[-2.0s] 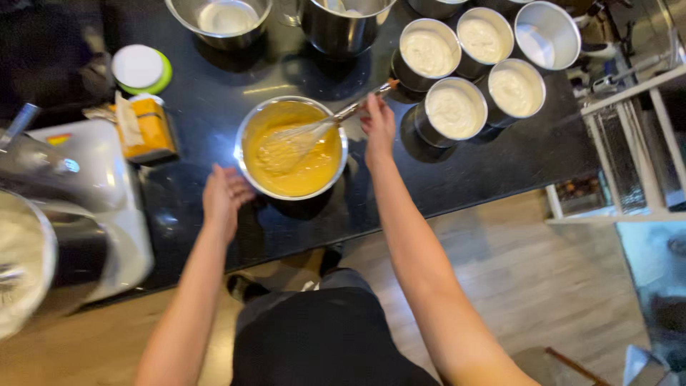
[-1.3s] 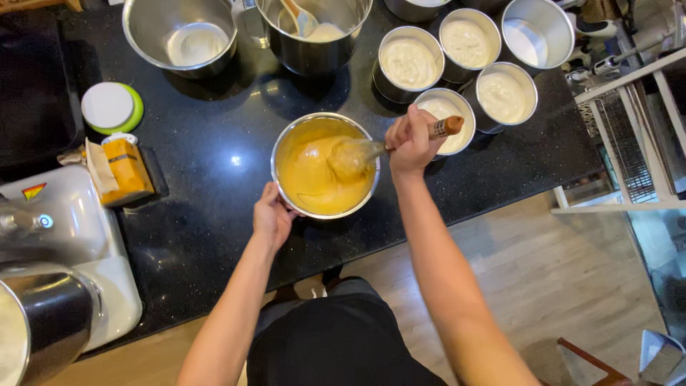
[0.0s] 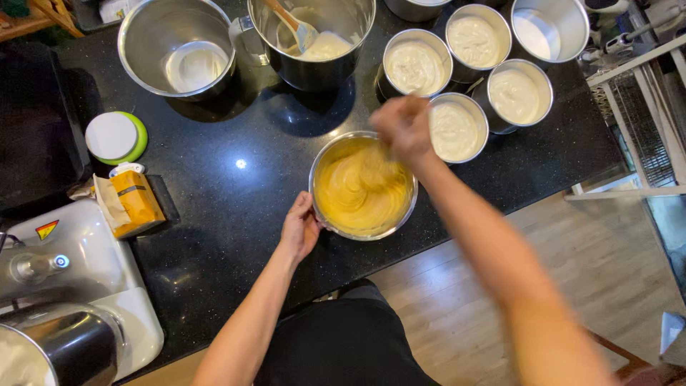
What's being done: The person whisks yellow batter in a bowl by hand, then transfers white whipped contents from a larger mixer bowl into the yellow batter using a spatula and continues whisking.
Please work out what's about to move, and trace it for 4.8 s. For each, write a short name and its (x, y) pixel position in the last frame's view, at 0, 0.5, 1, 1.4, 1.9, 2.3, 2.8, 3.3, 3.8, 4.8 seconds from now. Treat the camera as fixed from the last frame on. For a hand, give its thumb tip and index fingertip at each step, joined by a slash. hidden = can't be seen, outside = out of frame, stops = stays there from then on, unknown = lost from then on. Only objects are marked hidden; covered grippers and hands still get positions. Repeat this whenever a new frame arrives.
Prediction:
metal balloon whisk with brown handle tip: (388, 150) (382, 152) (396, 165) (405, 154) (389, 152) (386, 152) (409, 155) (386, 145) (394, 169) (386, 164)
small steel bowl of yellow batter: (363, 186) (364, 181) (351, 181) (353, 184) (358, 181) (350, 168) (351, 179) (355, 175) (339, 188) (337, 186)
left hand: (307, 194)/(312, 202) (313, 192)/(318, 199) (296, 187)/(303, 195) (297, 190)/(302, 197) (304, 195)/(311, 202) (299, 188)/(305, 194) (298, 187)/(304, 195) (301, 191)/(307, 198) (283, 199)/(290, 203) (280, 195)/(287, 200)
right hand: (380, 120)/(390, 130) (398, 125)/(406, 146) (400, 137)/(414, 149) (411, 115)/(429, 134) (414, 122)/(423, 144) (415, 119)/(422, 140) (425, 108)/(440, 128) (409, 111)/(411, 125) (404, 126)/(424, 143) (391, 121)/(411, 135)

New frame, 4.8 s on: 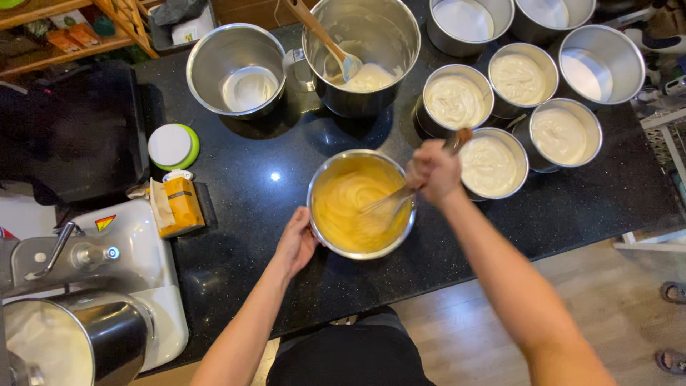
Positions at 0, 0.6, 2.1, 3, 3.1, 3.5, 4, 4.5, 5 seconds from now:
metal balloon whisk with brown handle tip: (411, 188) (406, 184) (510, 192) (428, 176) (458, 170) (413, 200) (461, 177) (425, 200) (471, 193)
small steel bowl of yellow batter: (361, 205) (369, 196) (371, 193) (369, 193) (370, 188) (365, 188) (373, 188) (380, 210) (378, 199)
left hand: (307, 208)/(313, 214) (318, 204)/(324, 211) (319, 199)/(327, 204) (317, 195)/(324, 201) (316, 192)/(324, 198) (317, 197)/(325, 203) (322, 196)/(330, 204) (326, 212)/(334, 218) (327, 203)/(333, 210)
right hand: (418, 147)/(438, 162) (433, 151)/(441, 170) (612, 176)/(595, 206) (454, 148)/(472, 170) (507, 143)/(513, 170) (439, 171)/(438, 184) (508, 156)/(513, 179) (440, 161)/(453, 181) (534, 175)/(519, 199)

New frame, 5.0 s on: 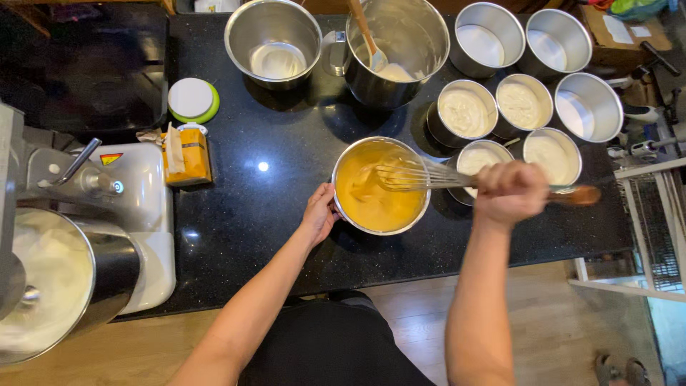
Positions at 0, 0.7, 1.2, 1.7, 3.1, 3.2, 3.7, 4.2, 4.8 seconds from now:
metal balloon whisk with brown handle tip: (474, 182) (492, 167) (432, 189) (473, 184) (439, 172) (459, 168) (421, 202) (486, 179) (440, 182)
left hand: (331, 183)/(336, 191) (325, 186)/(338, 193) (327, 188)/(330, 197) (330, 179)/(338, 187) (328, 199)/(336, 205) (330, 198)/(339, 204) (320, 189)/(325, 195) (327, 194)/(332, 201) (329, 195)/(332, 203)
right hand: (533, 169)/(516, 191) (547, 152)/(541, 180) (446, 159)/(457, 174) (523, 169)/(515, 190) (447, 145)/(461, 167) (487, 146)/(498, 171) (452, 177)/(450, 197) (532, 165)/(533, 191) (457, 155)/(468, 174)

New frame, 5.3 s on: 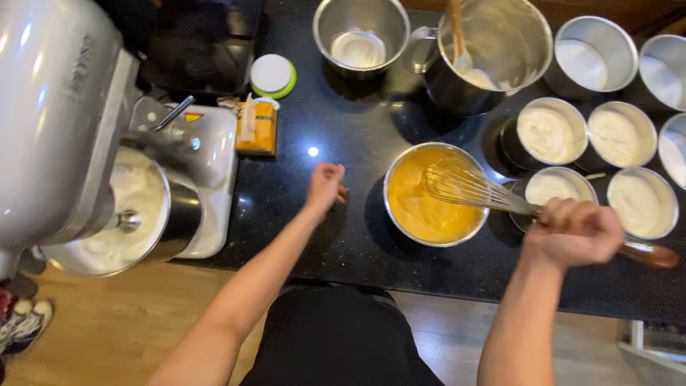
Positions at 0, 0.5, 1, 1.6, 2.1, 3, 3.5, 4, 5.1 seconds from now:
metal balloon whisk with brown handle tip: (536, 212) (486, 208) (479, 217) (479, 217) (479, 217) (479, 217) (479, 217) (479, 217) (493, 189)
crumpled paper tissue: (227, 103) (224, 95) (238, 100) (361, 185) (351, 184) (337, 183) (341, 189) hidden (241, 156)
left hand: (342, 168)/(336, 170) (238, 91)/(229, 97) (252, 118)/(234, 106) (359, 188)/(355, 180) (330, 200)/(332, 189) (337, 183)/(338, 179) (337, 200)/(346, 189) (250, 162)/(244, 158) (377, 195)/(377, 204)
right hand: (602, 209)/(577, 230) (529, 230)/(518, 225) (412, 256)/(410, 255) (401, 262)/(401, 262) (421, 269)/(421, 271) (435, 267)/(435, 269) (430, 266)/(429, 267) (476, 258)/(485, 252) (544, 172)/(539, 196)

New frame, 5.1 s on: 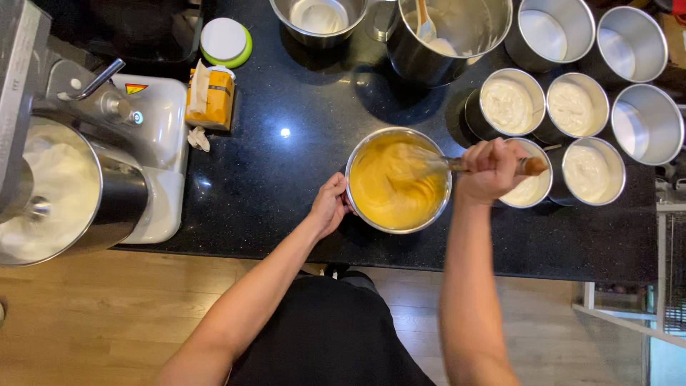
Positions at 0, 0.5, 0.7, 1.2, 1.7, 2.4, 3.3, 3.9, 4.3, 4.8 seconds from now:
metal balloon whisk with brown handle tip: (456, 164) (435, 154) (441, 180) (455, 176) (438, 192) (432, 187) (431, 171) (481, 187) (488, 197) (483, 198)
small steel bowl of yellow batter: (398, 180) (395, 178) (389, 176) (381, 174) (370, 163) (370, 163) (370, 163) (411, 187) (419, 186) (428, 190)
left hand: (345, 177)/(345, 187) (344, 179)/(347, 183) (335, 169)/(340, 175) (329, 167)/(334, 175) (125, 113)/(143, 113) (125, 122)/(130, 103) (296, 138)/(303, 148) (350, 175)/(358, 181) (355, 172)/(364, 179) (364, 174)/(370, 182)
right hand: (502, 144)/(498, 168) (467, 130)/(475, 153) (478, 148)/(489, 173) (502, 141)/(501, 168) (486, 183)/(480, 206) (483, 183)/(471, 200) (508, 162)/(484, 176) (522, 147)/(513, 181) (521, 163)/(525, 194) (499, 163)/(505, 182)

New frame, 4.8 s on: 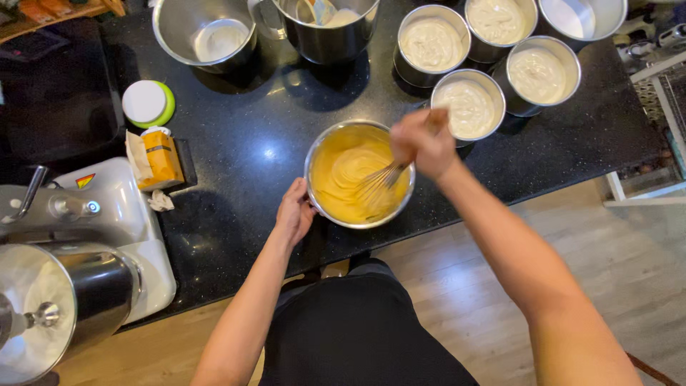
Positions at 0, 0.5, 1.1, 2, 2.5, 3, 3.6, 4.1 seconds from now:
metal balloon whisk with brown handle tip: (399, 166) (398, 157) (384, 123) (339, 166) (321, 179) (391, 163) (378, 133) (382, 124)
small steel bowl of yellow batter: (359, 174) (367, 171) (369, 168) (355, 166) (345, 168) (338, 171) (362, 179) (355, 165)
left hand: (303, 179)/(311, 184) (310, 176)/(319, 180) (314, 176)/(321, 182) (305, 173)/(314, 176) (298, 177)/(305, 178) (290, 183)/(297, 189) (308, 185)/(317, 194) (305, 182)/(313, 185)
right hand: (397, 128)/(411, 144) (381, 127)/(395, 140) (394, 87)/(408, 113) (336, 165)/(347, 168) (305, 208)/(314, 207) (411, 123)/(429, 140) (358, 102)/(375, 114) (409, 86)/(420, 106)

